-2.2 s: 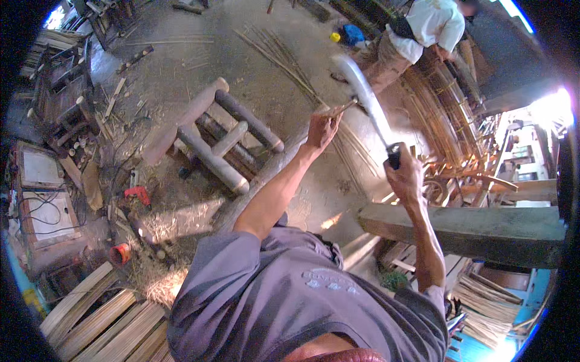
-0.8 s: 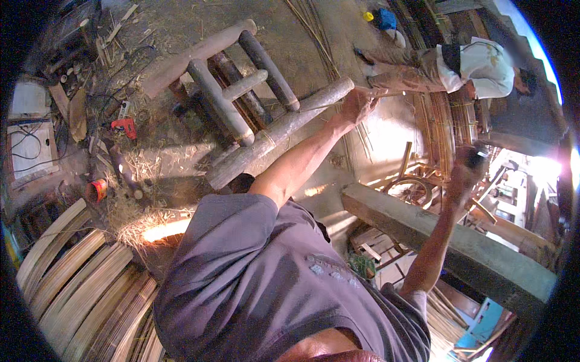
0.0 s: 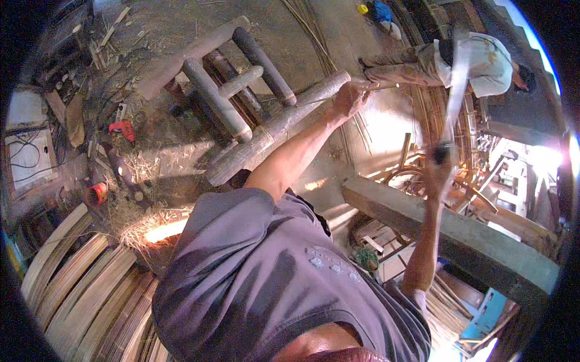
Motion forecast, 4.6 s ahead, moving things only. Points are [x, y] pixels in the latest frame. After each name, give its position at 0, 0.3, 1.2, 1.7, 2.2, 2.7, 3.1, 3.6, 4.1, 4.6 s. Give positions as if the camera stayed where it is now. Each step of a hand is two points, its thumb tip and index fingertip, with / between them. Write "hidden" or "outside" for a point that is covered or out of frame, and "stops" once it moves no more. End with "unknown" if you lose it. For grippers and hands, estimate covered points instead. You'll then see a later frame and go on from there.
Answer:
machete with dark handle: [454, 104] [399, 107] [424, 96] [419, 119] [383, 119] [307, 109] [305, 100] [290, 110] [312, 151] [287, 111]
thin bamboo stick: [352, 94] [344, 94] [348, 95] [346, 96] [332, 94] [333, 89] [329, 92] [291, 95] [320, 87] [354, 114]
left hand: [368, 93]/[371, 87] [371, 93]/[373, 87] [368, 94]/[372, 89] [367, 93]/[370, 88] [351, 96]/[346, 84] [343, 95]/[334, 93] [337, 89]/[327, 96] [285, 89]/[278, 95] [331, 92]/[326, 97] [370, 126]/[368, 121]
right hand: [432, 155]/[437, 150] [399, 158]/[408, 143] [410, 149]/[416, 146] [397, 154]/[404, 152] [368, 145]/[375, 137] [305, 119]/[298, 127] [299, 119]/[296, 126] [296, 124]/[290, 131] [304, 174]/[309, 158] [268, 135]/[278, 119]

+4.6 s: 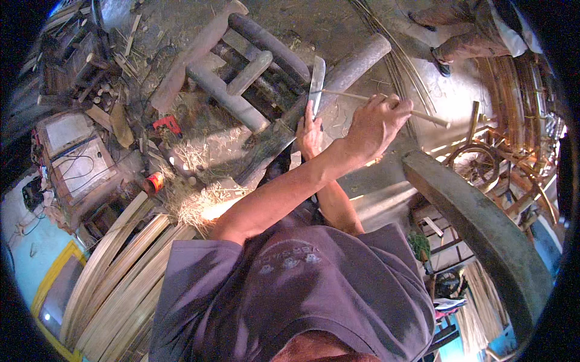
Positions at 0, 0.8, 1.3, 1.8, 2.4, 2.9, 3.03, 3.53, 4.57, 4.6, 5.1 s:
machete with dark handle: [315, 92] [367, 118] [344, 120] [364, 142] [287, 183] [282, 174] [284, 173] [281, 183] [389, 101] [373, 104] [409, 97]
thin bamboo stick: [381, 103] [355, 149] [305, 162] [263, 203] [302, 225] [299, 222] [305, 221] [301, 223] [307, 235] stops
left hand: [405, 120]/[402, 112] [354, 151]/[364, 150] [272, 176]/[278, 173] [267, 199]/[271, 181] [306, 219]/[304, 221] [305, 224]/[308, 207] [310, 222]/[313, 203] [306, 219]/[314, 203] [310, 235]/[318, 220] [310, 235]/[318, 219] [313, 234]/[317, 211]
right hand: [297, 123]/[305, 103] [342, 151]/[357, 139] [340, 142]/[347, 122] [338, 182]/[360, 153] [329, 195]/[328, 188] [331, 183]/[329, 174] [328, 176]/[328, 172] [323, 189]/[326, 177] [383, 142]/[387, 128] [379, 145]/[382, 130] [393, 139]/[396, 126]

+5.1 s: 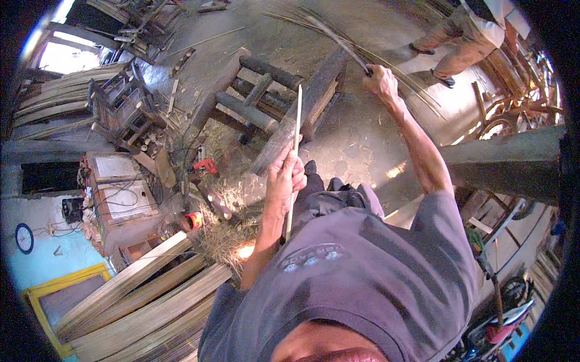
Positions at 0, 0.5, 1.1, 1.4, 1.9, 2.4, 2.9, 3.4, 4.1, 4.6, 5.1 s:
machete with dark handle: [344, 46] [375, 53] [363, 52] [327, 120] [353, 124] [335, 128] [346, 135] [306, 115] [300, 117] [310, 125] [321, 110]
thin bamboo stick: [295, 161] [308, 154] [300, 139] [289, 170] [312, 136] [248, 127] [222, 126] [250, 119] [288, 113] [287, 121] [286, 118]
left hand: [298, 149]/[301, 135] [314, 145]/[319, 129] [311, 137]/[312, 128] [339, 154]/[338, 143] [326, 164]/[322, 160] [238, 119]/[246, 121] [220, 122]/[217, 122] [258, 121]/[256, 119] [302, 104]/[304, 100] [313, 113]/[311, 104] [312, 111]/[306, 98]
right hand: [354, 81]/[353, 73] [379, 75]/[377, 64] [377, 68]/[379, 63] [349, 135]/[351, 133] [364, 149]/[366, 147] [338, 149]/[342, 141] [340, 159]/[348, 153] [305, 149]/[320, 123] [307, 167]/[321, 149] [311, 182]/[324, 174] [316, 183]/[325, 172]

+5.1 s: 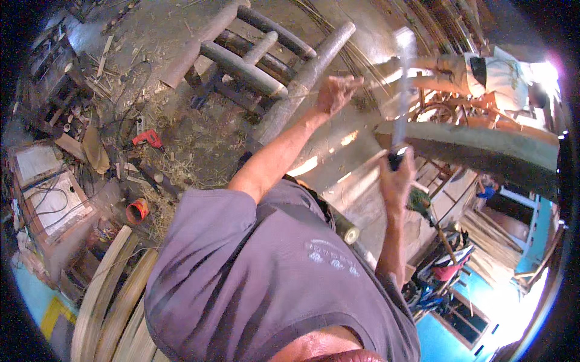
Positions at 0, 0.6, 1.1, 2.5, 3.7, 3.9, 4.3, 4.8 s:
machete with dark handle: [402, 101] [523, 215] [471, 191] [364, 112] [322, 88] [295, 90] [296, 86] [281, 102]
thin bamboo stick: [328, 89] [331, 91] [330, 92] [325, 93] [316, 103] [318, 99] [312, 101] [286, 107]
left hand: [358, 89]/[366, 79] [356, 89]/[360, 82] [352, 90]/[359, 82] [353, 92]/[350, 89] [329, 106]/[325, 97] [324, 104]/[319, 104] [318, 103]/[312, 105] [282, 115]/[279, 118]
right hand: [389, 160]/[400, 152] [457, 172]/[470, 160] [415, 154]/[417, 150] [357, 153]/[371, 143] [321, 111]/[317, 109] [302, 105]/[295, 115] [300, 107]/[295, 112] [289, 116]/[284, 125]

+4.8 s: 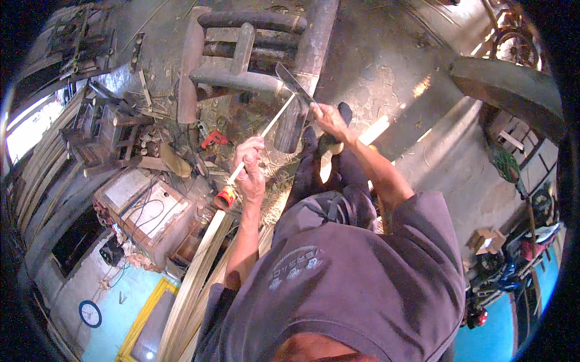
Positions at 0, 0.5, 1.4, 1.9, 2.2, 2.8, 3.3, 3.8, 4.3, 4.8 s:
machete with dark handle: [299, 89] [343, 98] [292, 105] [321, 94] [328, 110] [301, 139] [316, 153] [361, 148] [342, 124] [336, 138]
thin bamboo stick: [260, 138] [264, 130] [306, 176] [252, 195] [255, 194] [261, 180] [304, 145] [355, 137] [342, 110] hidden
left hand: [250, 157]/[259, 151] [263, 134]/[268, 129] [340, 190]/[341, 181] [277, 193]/[274, 188] [278, 195]/[276, 189] [252, 173]/[264, 171] [271, 186]/[270, 179] [250, 166]/[250, 166] [199, 112]/[189, 107] [209, 109]/[204, 100]
right hand: [312, 103]/[314, 111] [348, 141]/[353, 115] [302, 137]/[296, 118] [319, 122]/[321, 102] [331, 142]/[333, 123] [307, 174]/[314, 165] [315, 181]/[318, 179] [340, 161]/[339, 166] [316, 132]/[316, 140] [307, 131]/[319, 148]

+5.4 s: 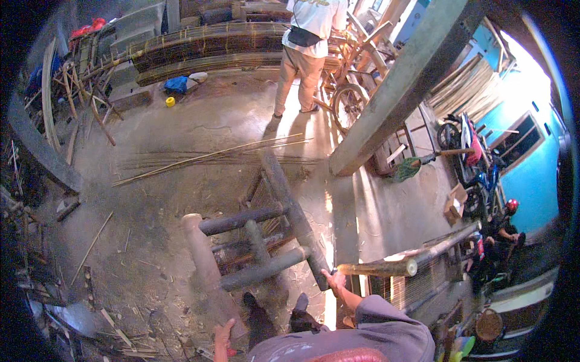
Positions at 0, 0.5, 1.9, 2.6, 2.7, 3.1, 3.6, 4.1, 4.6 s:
machete with dark handle: [333, 261] [326, 262] [297, 250] [331, 282] [324, 284] [300, 277] [297, 282] [287, 270] [332, 305]
thin bamboo stick: hidden [320, 251] [290, 247] [327, 260] [321, 265] [295, 273] [288, 268] [281, 264] [327, 300]
dark bamboo chair frame: [256, 243] [269, 237] [247, 257] [231, 251] [225, 251] [217, 255] [215, 254] [216, 253] [221, 238]
left hand: [234, 322]/[228, 318] [267, 307]/[250, 304] [302, 304]/[285, 298] [194, 312]/[188, 309] [187, 311]/[181, 308] [180, 309]/[171, 309] [245, 306]/[238, 305] [273, 300]/[262, 295] [237, 287]/[233, 288]
right hand: [321, 272]/[333, 278] [320, 275]/[323, 280] [293, 272]/[301, 280] [321, 285]/[327, 290] [314, 288]/[318, 294] [292, 292]/[295, 301] [287, 295]/[291, 305] [281, 283]/[279, 290] [324, 314]/[322, 319]

